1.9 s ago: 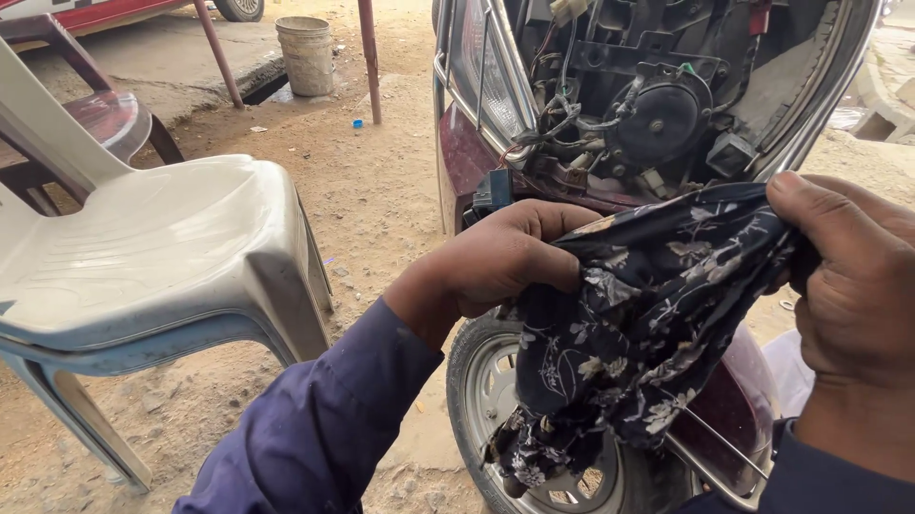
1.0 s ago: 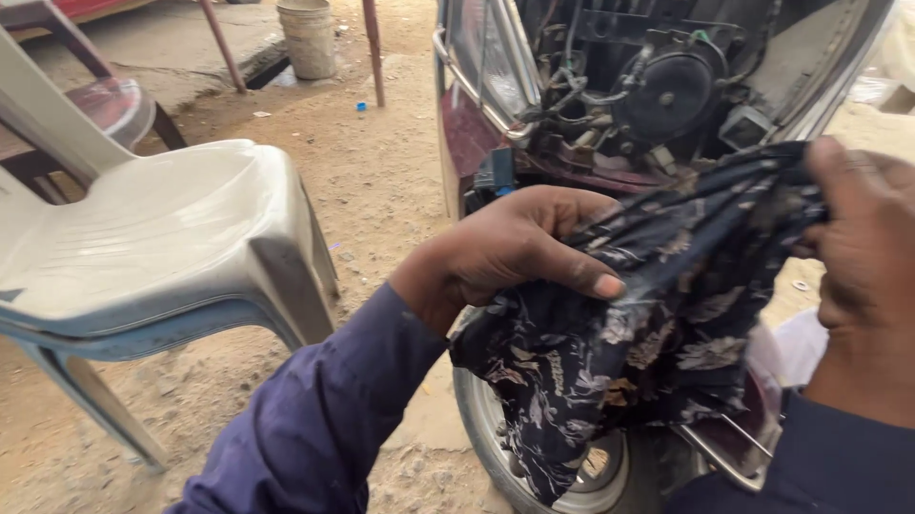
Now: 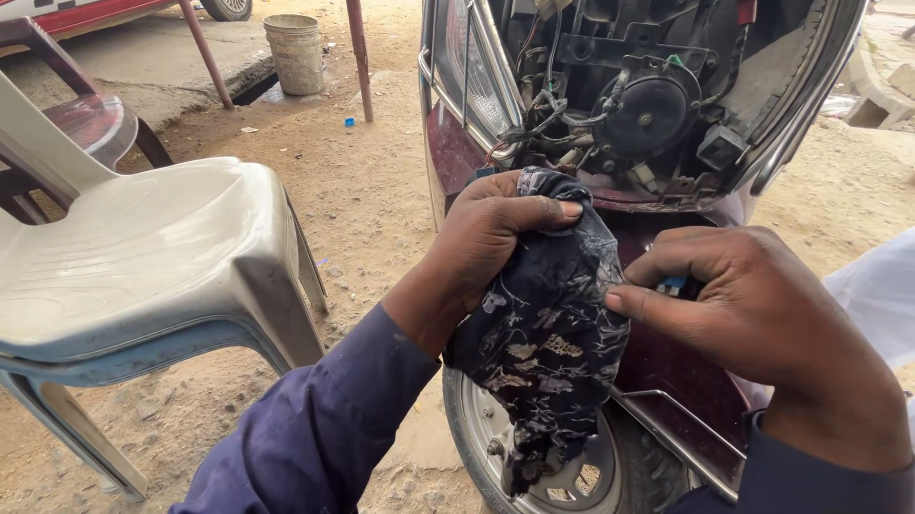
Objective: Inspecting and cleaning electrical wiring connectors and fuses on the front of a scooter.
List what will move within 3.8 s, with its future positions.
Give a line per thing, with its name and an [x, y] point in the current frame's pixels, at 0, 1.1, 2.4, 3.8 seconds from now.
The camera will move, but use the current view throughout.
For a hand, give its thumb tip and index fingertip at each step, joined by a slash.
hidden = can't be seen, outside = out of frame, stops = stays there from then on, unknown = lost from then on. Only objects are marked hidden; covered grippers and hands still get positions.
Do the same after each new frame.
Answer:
dark floral cloth: [546, 326] [532, 321] [574, 344] [632, 304]
blue blade fuse: [669, 287] [701, 261] hidden [698, 191]
left hand: [569, 210]/[578, 203] [557, 205]/[563, 204] [567, 290]/[592, 289] [637, 226]/[657, 220]
right hand: [611, 304]/[628, 299] [644, 289]/[643, 285] [661, 179]/[657, 198] [704, 207]/[711, 198]

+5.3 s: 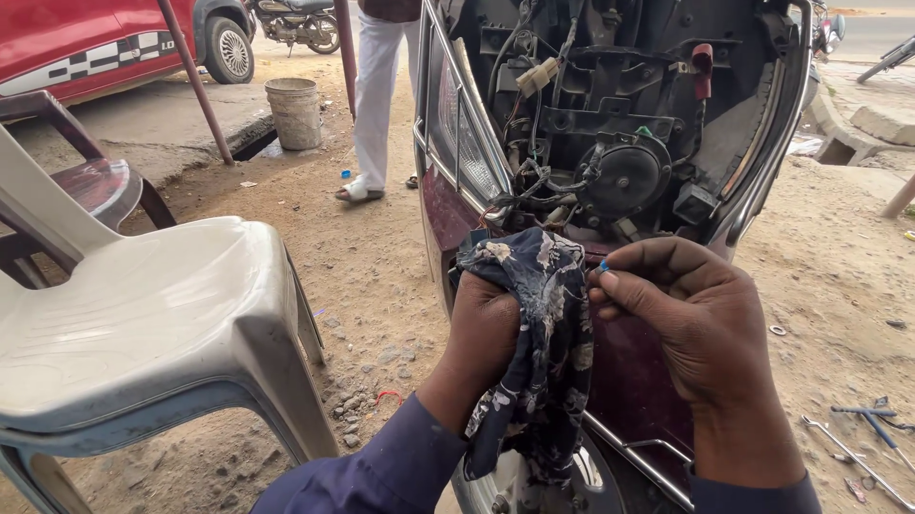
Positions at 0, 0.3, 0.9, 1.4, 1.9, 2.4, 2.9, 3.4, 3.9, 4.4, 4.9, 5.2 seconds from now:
dark floral cloth: [540, 343] [536, 354] [528, 358] [527, 357] [531, 369] [541, 367] [541, 370] [529, 397] [513, 430] [445, 388] [459, 426] [490, 451]
blue blade fuse: [602, 266] [587, 269] [600, 259] [582, 269] [580, 268] [578, 267] [594, 267] [637, 240] [694, 245] [684, 240] [667, 249] [656, 254]
black fuse holder with hinged lid: [476, 238] [476, 238] [476, 238] [476, 238] [476, 238] [476, 238] [476, 238] [476, 238] [476, 238] [476, 238] [525, 259] [536, 263]
left hand: [539, 284]/[553, 255] [556, 294]/[560, 271] [548, 293]/[552, 262] [550, 288]/[552, 257] [549, 288]/[559, 274] [544, 286]/[556, 272] [544, 279]/[559, 257] [549, 315]/[564, 298] [546, 365]/[549, 342] [501, 277]/[432, 233] [509, 282]/[516, 267] [513, 241]/[540, 267]
right hand: [615, 279]/[618, 258] [600, 285]/[601, 263] [606, 278]/[610, 247] [594, 287]/[596, 263] [582, 284]/[576, 275] [587, 277]/[585, 265] [609, 265]/[607, 251] [647, 247]/[643, 236] [712, 247]/[709, 233] [711, 240]/[693, 224] [623, 251]/[611, 242] [552, 309]/[547, 296]

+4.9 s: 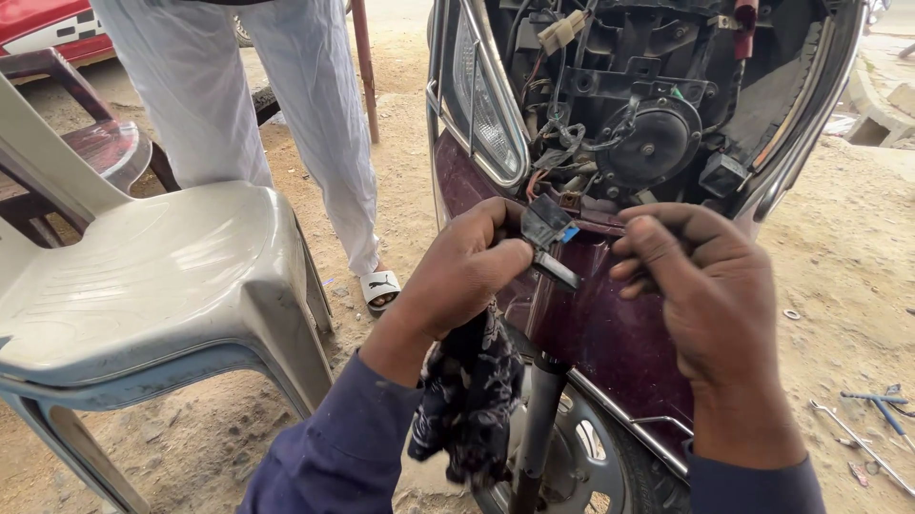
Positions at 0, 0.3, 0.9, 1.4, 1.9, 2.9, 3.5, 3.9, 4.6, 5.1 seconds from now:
dark floral cloth: [469, 393] [500, 417] [511, 418] [524, 375] [533, 375] [527, 395] [536, 400] [533, 402] stops
blue blade fuse: [697, 222] [685, 227] [660, 237] [732, 227] [636, 272] [629, 251] [610, 255] [603, 259] [605, 253] [599, 250]
black fuse holder with hinged lid: [548, 224] [561, 228] [579, 223] [597, 223] [588, 218] [576, 214] [596, 218] stops
left hand: [528, 250]/[535, 236] [535, 207]/[561, 236] [549, 214]/[573, 237] [565, 218]/[598, 245] [554, 211]/[580, 241] [543, 208]/[575, 242] [563, 211]/[594, 233] stops
right hand: [650, 223]/[638, 213] [572, 279]/[566, 266] [667, 248]/[653, 227] [741, 235]/[737, 208] [659, 281]/[653, 250] [633, 280]/[642, 227] [612, 280]/[636, 247] [602, 283]/[620, 256] [605, 272]/[623, 254] [603, 271]/[620, 248]

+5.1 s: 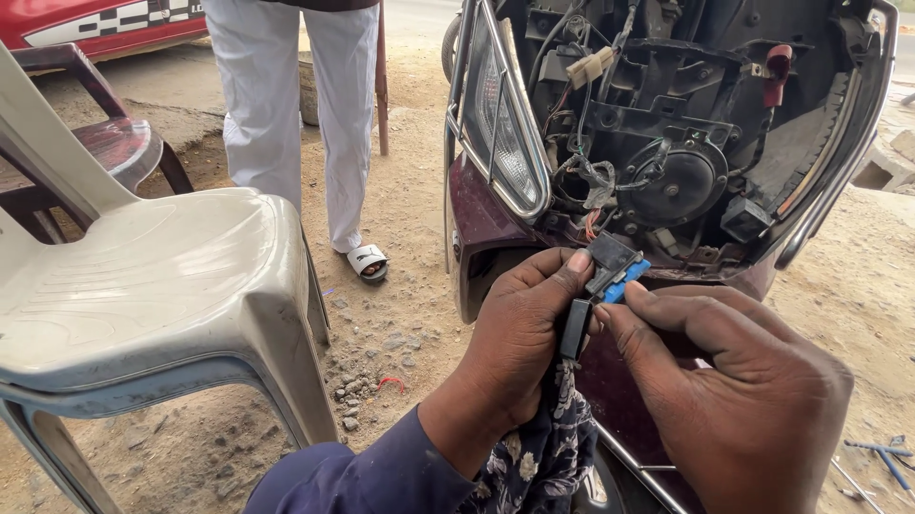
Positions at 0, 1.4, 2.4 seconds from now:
dark floral cloth: [540, 454] [530, 450] [522, 444]
blue blade fuse: [615, 291] [597, 279] hidden
black fuse holder with hinged lid: [613, 264] [604, 254] [620, 295]
left hand: [581, 252]/[605, 273] [571, 240]/[601, 254] [596, 269]/[623, 279]
right hand: [619, 314]/[638, 291] [570, 374]/[609, 217] [626, 327]/[621, 250]

